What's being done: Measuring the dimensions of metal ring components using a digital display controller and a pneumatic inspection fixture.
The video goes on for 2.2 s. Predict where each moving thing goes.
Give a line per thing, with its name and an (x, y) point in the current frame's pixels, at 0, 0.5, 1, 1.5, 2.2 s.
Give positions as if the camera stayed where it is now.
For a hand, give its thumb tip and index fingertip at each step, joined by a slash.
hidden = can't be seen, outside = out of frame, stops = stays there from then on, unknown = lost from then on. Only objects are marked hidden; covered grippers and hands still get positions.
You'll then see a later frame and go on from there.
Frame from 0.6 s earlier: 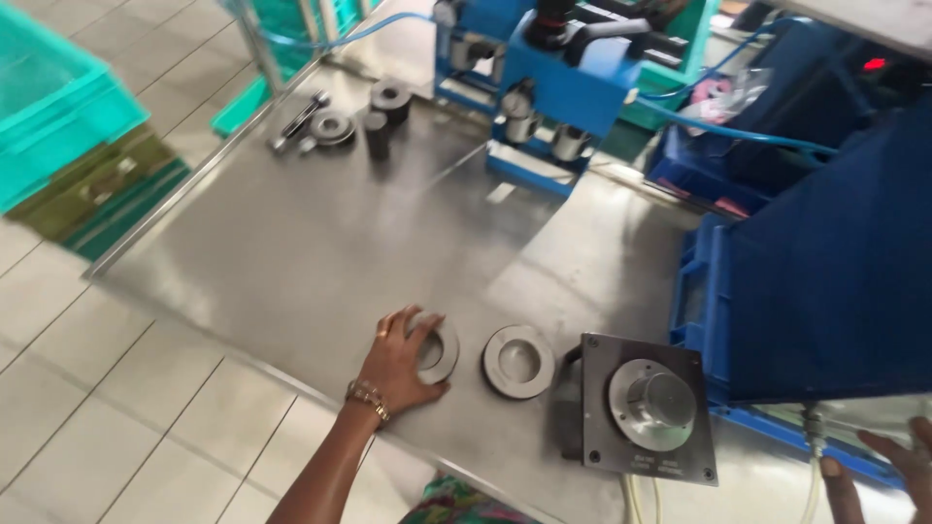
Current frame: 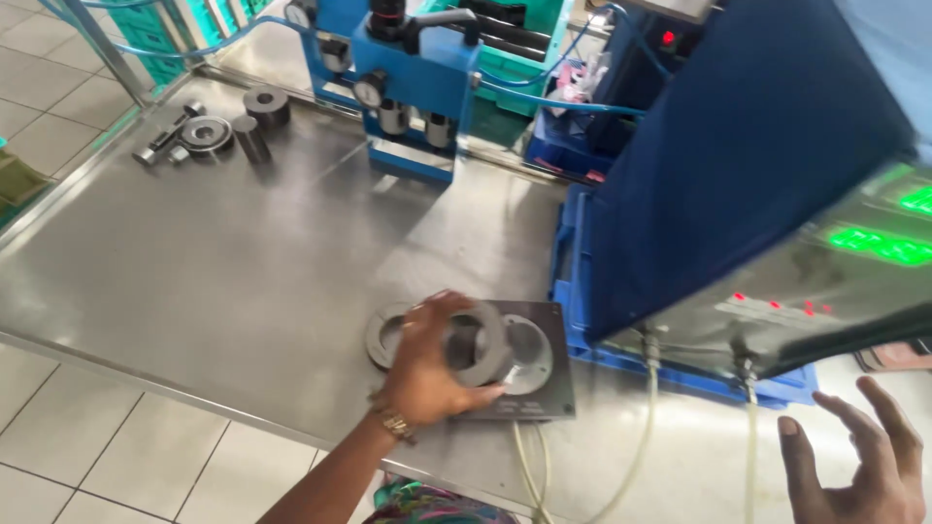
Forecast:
flat steel master ring: (470, 344) (431, 316) (422, 306) (438, 348) (475, 361)
square black air gauge fixture: (515, 362) (515, 362) (427, 325) (441, 371) (468, 387)
left hand: (494, 380)/(459, 296) (453, 360)/(445, 277) (371, 317)/(385, 317) (387, 357)/(396, 344) (417, 368)/(426, 352)
right hand: (787, 430)/(822, 417) (746, 414)/(778, 396) (667, 395)/(692, 366) (668, 395)/(688, 362) (627, 412)/(654, 380)

